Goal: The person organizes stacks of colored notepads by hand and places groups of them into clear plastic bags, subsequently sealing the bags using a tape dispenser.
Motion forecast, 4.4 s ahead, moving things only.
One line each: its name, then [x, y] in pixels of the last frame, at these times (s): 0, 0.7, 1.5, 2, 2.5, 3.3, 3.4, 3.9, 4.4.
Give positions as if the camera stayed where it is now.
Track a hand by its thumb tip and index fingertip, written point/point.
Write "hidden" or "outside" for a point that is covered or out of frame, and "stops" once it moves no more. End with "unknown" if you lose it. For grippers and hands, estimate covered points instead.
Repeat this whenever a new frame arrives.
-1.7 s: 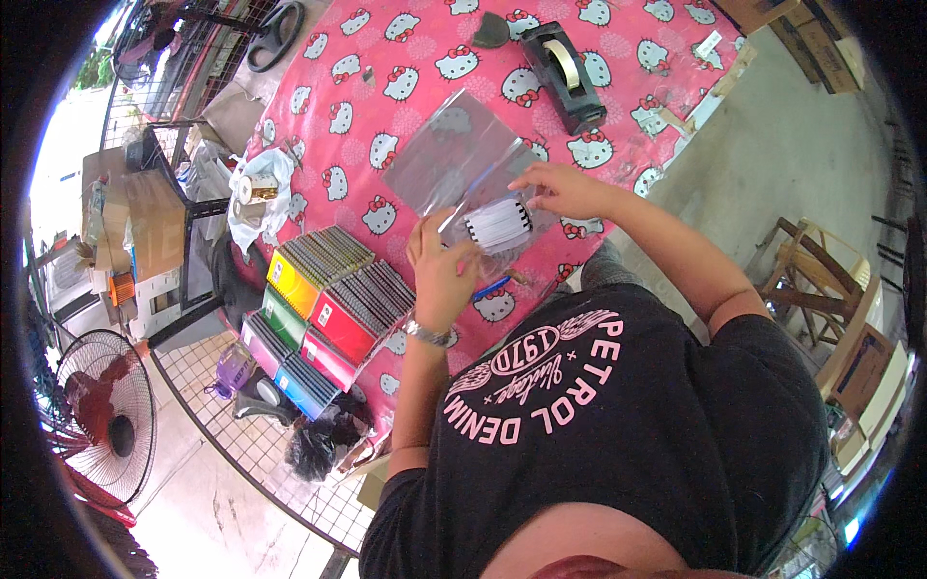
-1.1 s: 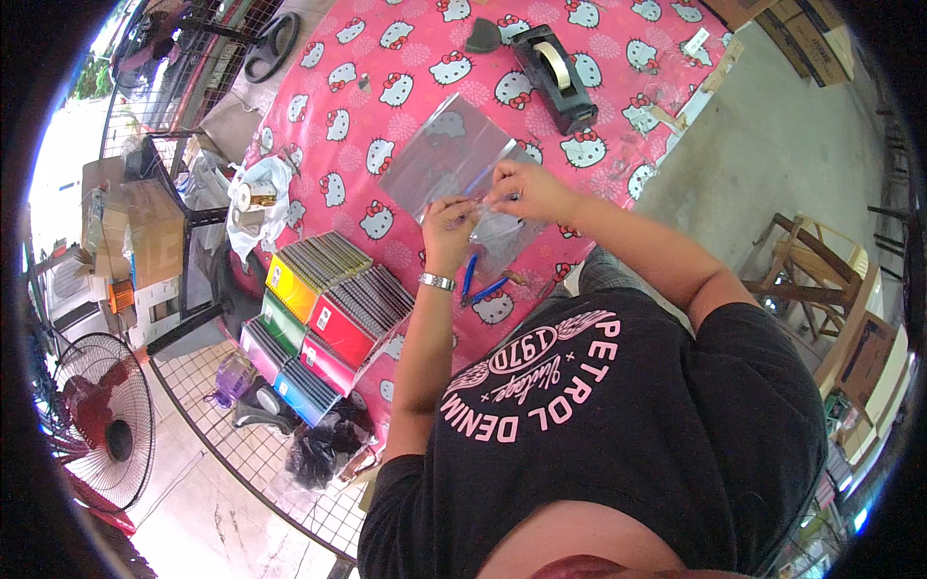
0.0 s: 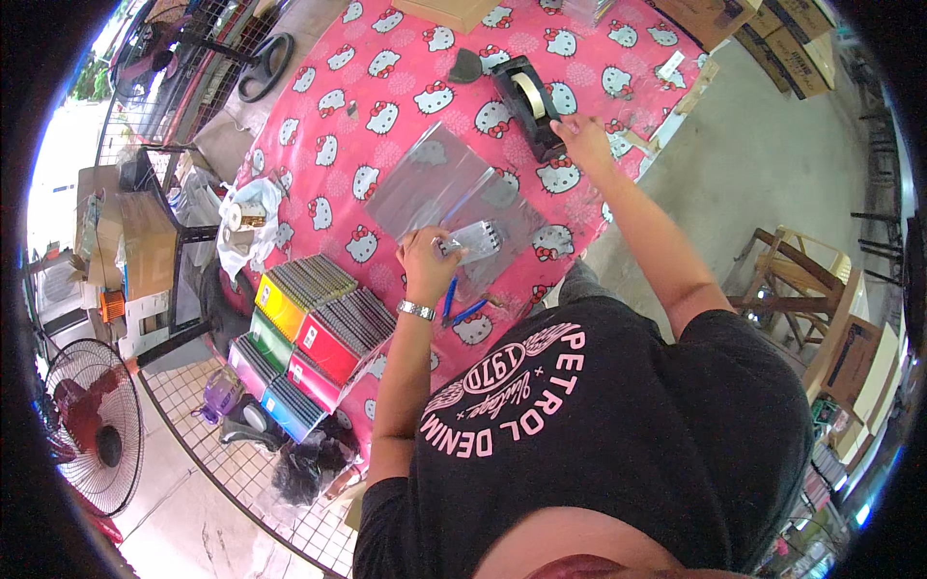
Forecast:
plastic-wrapped notepad bundle with purple cover: [472, 242] [472, 246] [547, 121] [626, 32] stops
stack of assorted colored spiral notepads: hidden hidden hidden hidden hidden [253, 354] [251, 353] [248, 386] [327, 397]
left hand: [461, 255]/[450, 244] [458, 250]/[449, 234] [423, 229]/[422, 211] [457, 253]/[465, 250] [350, 322]/[355, 308] [258, 354]/[244, 366] [258, 356]/[242, 369] [245, 389]/[238, 386] [313, 413]/[310, 396]
right hand: [544, 133]/[549, 135] [456, 241]/[466, 223] [564, 112]/[573, 91] [626, 33]/[641, 42] [565, 30]/[589, 18] [267, 329]/[267, 309] [263, 326]/[265, 305] [251, 298]/[245, 273] [324, 328]/[326, 293]

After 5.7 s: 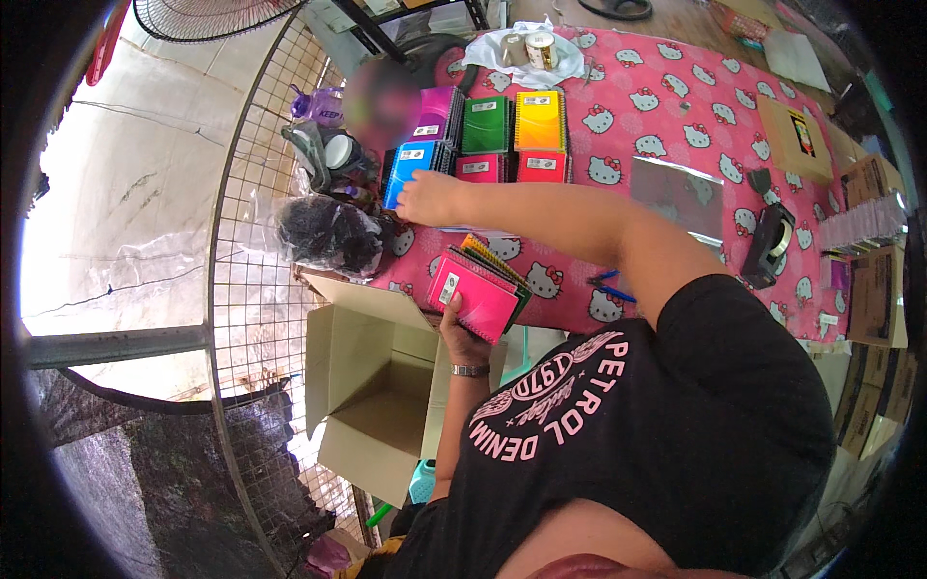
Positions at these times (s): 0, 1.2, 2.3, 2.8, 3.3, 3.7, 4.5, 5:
stack of assorted colored spiral notepads: [477, 289] [682, 257] [676, 245] [670, 234] stops
clear plastic wrapping sheet: hidden [685, 233] [685, 233] [685, 233] [685, 233] [685, 233] [665, 250] [668, 251]
left hand: [456, 293]/[465, 276] [671, 278]/[670, 233] [658, 267]/[661, 231] [656, 225]/[649, 209] [674, 218]/[670, 210] [651, 206]/[652, 215] [591, 285]/[588, 274] [592, 285]/[590, 274]
right hand: [419, 210]/[413, 204] [681, 277]/[708, 225] [673, 259]/[694, 233] [693, 242]/[704, 255] [659, 260]/[661, 257] [705, 225]/[692, 233] [634, 295]/[639, 289] [625, 285]/[631, 280]

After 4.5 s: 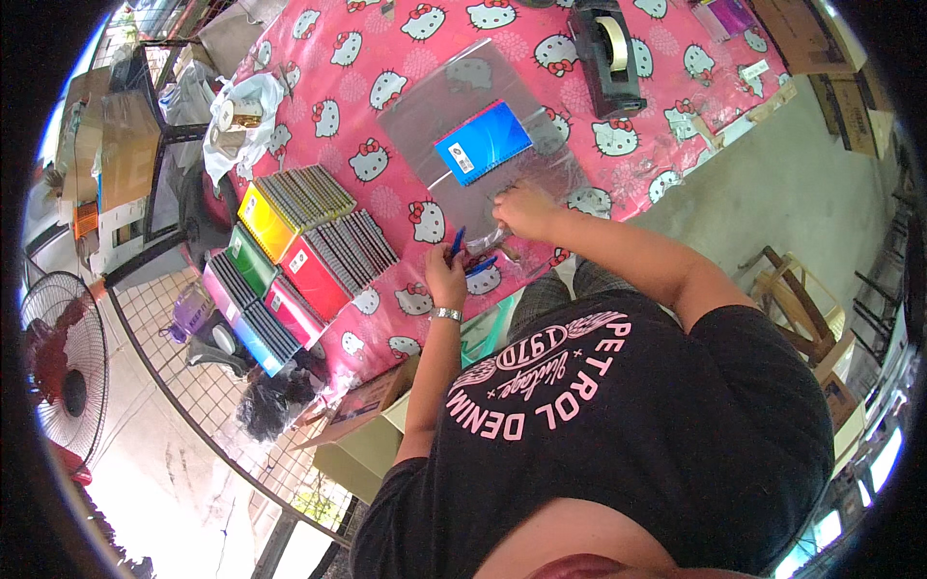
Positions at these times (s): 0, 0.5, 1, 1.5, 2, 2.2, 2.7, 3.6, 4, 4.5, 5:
clear plastic wrapping sheet: [492, 166] [496, 165] [497, 160] [498, 151] [490, 143] [475, 137] [464, 121] [464, 111] [491, 127] [483, 132] [479, 132]
left hand: [461, 254]/[450, 248] [461, 256]/[450, 249] [460, 219]/[448, 209] [461, 187]/[449, 174] [530, 188]/[504, 153] [533, 189]/[506, 152] [535, 191]/[507, 152] [430, 175]/[424, 150] [472, 150]/[466, 130] [472, 150]/[465, 134] [487, 168]/[468, 138]
right hand: [505, 229]/[505, 219] [487, 231]/[489, 220] [471, 223]/[468, 213] [543, 124]/[538, 114] [505, 97]/[500, 95] [469, 142]/[457, 120] [453, 81]/[453, 79] [490, 147]/[484, 137] [494, 191]/[491, 162] [560, 123]/[570, 103] [615, 144]/[614, 145]

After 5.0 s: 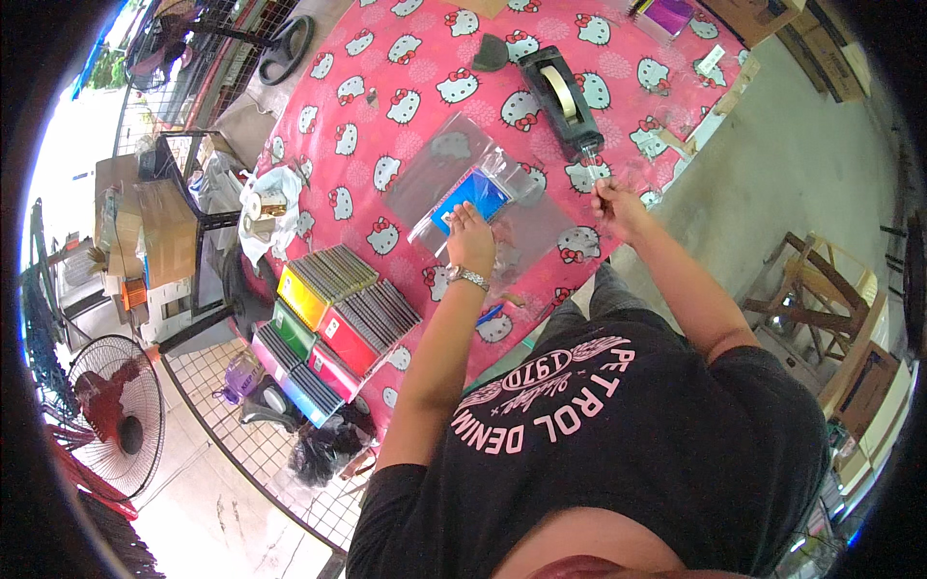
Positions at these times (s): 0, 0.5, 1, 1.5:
stack of assorted colored spiral notepads: [471, 203] [470, 208] [471, 204] [499, 236]
clear plastic wrapping sheet: [468, 198] [463, 206] [466, 204] [497, 235]
strip of clear tape: [594, 168] [473, 201] [463, 197] hidden
left hand: [483, 229]/[462, 205] [487, 231]/[470, 211] [500, 236]/[473, 213] [472, 255]/[471, 229]
right hand: [589, 180]/[589, 181] [485, 213]/[484, 198] [458, 197]/[459, 173] [517, 203]/[509, 211]

